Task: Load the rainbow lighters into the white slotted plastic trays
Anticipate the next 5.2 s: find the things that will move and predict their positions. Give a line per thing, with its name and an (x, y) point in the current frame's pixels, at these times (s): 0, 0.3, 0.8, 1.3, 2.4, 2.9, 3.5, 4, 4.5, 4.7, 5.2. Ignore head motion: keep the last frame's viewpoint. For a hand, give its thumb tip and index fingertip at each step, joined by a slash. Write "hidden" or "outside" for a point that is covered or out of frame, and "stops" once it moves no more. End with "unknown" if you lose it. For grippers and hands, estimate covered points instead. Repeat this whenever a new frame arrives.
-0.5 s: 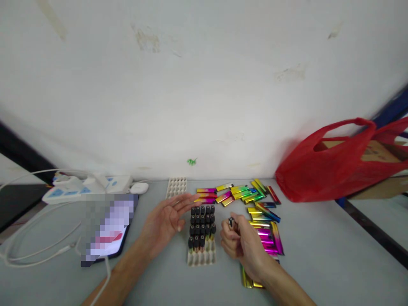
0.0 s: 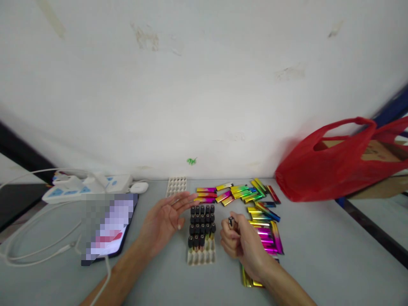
metallic lighter with black top: (232, 224) (232, 224) (229, 221) (218, 245) (208, 242) (207, 243) hidden hidden hidden hidden hidden
red and gold lighter: (228, 201) (228, 201) (228, 201) (228, 201) (228, 201) hidden hidden (229, 212) (227, 208) (241, 207) (243, 209)
left hand: (178, 198)/(189, 194) (179, 198)/(189, 193) (178, 198)/(189, 196) (178, 197)/(190, 197) (180, 197)/(192, 198) (207, 254)/(211, 212) (209, 260)/(222, 223) (212, 259)/(221, 219) (198, 232)/(215, 215) stops
right hand: (227, 211)/(237, 237) (227, 211)/(236, 238) (230, 221)/(220, 232) (209, 261)/(210, 246) (205, 251)/(208, 240) (235, 214)/(221, 200) (226, 218)/(217, 221) (230, 207)/(223, 196) (225, 214)/(225, 195) (229, 205)/(226, 204) (246, 196)/(239, 218)

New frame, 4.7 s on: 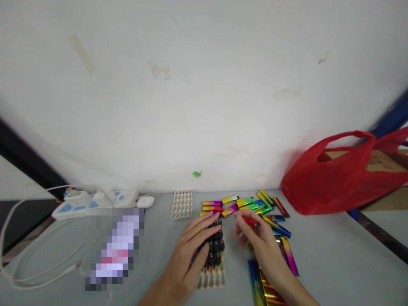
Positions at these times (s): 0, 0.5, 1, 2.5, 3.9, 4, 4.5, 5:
red and gold lighter: (249, 221) (251, 223) (241, 238) (239, 245) (241, 243) (241, 243) (232, 239) (230, 257)
right hand: (236, 218)/(233, 218) (253, 210)/(247, 233) (238, 222)/(237, 251) (232, 230)/(240, 257) (233, 226)/(242, 256) (235, 223)/(242, 255) (233, 229)/(225, 233) (226, 257)/(224, 254)

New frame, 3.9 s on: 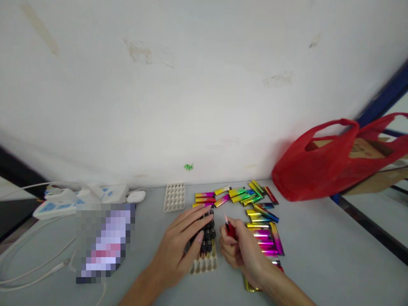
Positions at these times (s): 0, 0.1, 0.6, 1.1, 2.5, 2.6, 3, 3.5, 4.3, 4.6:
white slotted tray with lighters: (204, 247) (204, 247) (204, 247) (204, 247) (202, 246) (202, 246) (203, 245) (203, 240) (203, 232) (203, 231)
red and gold lighter: (231, 231) (232, 231) (222, 228) (221, 245) (214, 247) (213, 247) (214, 248) (214, 242) (215, 235) (214, 233)
green and gold lighter: (240, 196) (240, 196) (240, 196) (240, 196) hidden hidden (240, 203) (242, 206) (242, 203) (236, 203)
left hand: (200, 234)/(215, 218) (200, 234)/(215, 218) (200, 233)/(215, 218) (200, 233)/(214, 218) (207, 251)/(213, 212) (210, 261)/(209, 207) (208, 255)/(198, 198) unknown
right hand: (224, 216)/(233, 243) (227, 213)/(233, 242) (224, 219)/(216, 223) (218, 245)/(216, 242) (236, 213)/(229, 201) (237, 213)/(232, 199) (244, 210)/(235, 200) (248, 207)/(237, 204) (242, 199)/(246, 200) (239, 203)/(235, 196)

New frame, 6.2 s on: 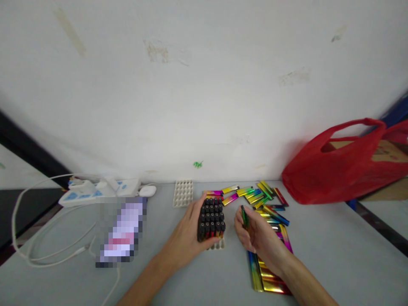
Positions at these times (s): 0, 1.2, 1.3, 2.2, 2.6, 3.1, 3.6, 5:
green and gold lighter: (245, 218) (247, 224) (247, 224) (246, 224) (246, 225) (246, 224) (242, 224) (223, 249)
left hand: (216, 237)/(206, 193) (216, 236)/(204, 193) (216, 237)/(204, 193) (216, 236)/(204, 193) (217, 236)/(205, 193) (217, 237)/(205, 193) (217, 236)/(205, 193) (205, 220)/(198, 192)
right hand: (242, 205)/(244, 225) (241, 211)/(250, 235) (240, 211)/(250, 235) (240, 211)/(250, 235) (239, 213)/(249, 236) (239, 211)/(249, 235) (239, 207)/(230, 220) (224, 240)/(218, 231)

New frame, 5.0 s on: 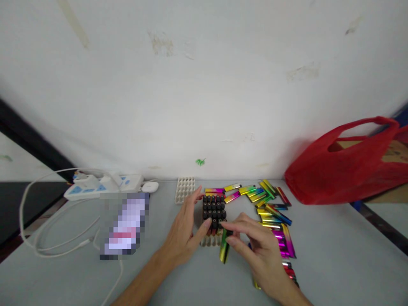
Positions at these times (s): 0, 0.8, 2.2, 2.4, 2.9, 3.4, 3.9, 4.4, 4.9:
green and gold lighter: (225, 246) (205, 240) stops
magenta and gold lighter: (232, 197) (232, 197) (232, 197) (232, 197) (231, 201) (235, 208) (242, 207) (244, 207) (254, 214)
right hand: (226, 237)/(221, 228) (213, 251)/(204, 239) (219, 239)/(211, 230) (239, 214)/(233, 208) (242, 211)/(230, 199) (239, 210)/(235, 207) (246, 200)/(244, 205) (250, 199)/(249, 205) (252, 198)/(246, 211)

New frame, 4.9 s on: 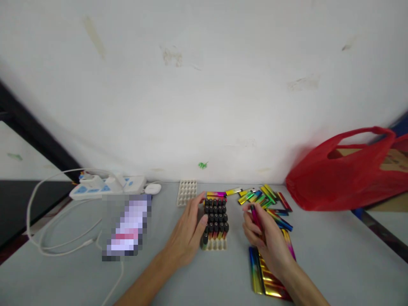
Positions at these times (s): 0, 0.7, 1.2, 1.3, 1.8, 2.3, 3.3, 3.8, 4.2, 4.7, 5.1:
magenta and gold lighter: (256, 218) (252, 227) (249, 229) (248, 228) (244, 232) (245, 231) (244, 233) (245, 232) (245, 232) (227, 249) (217, 246)
right hand: (253, 202)/(248, 215) (247, 208)/(254, 241) (242, 214)/(251, 242) (242, 214)/(251, 242) (238, 219)/(245, 244) (239, 215)/(246, 245) (238, 219)/(245, 245) unknown

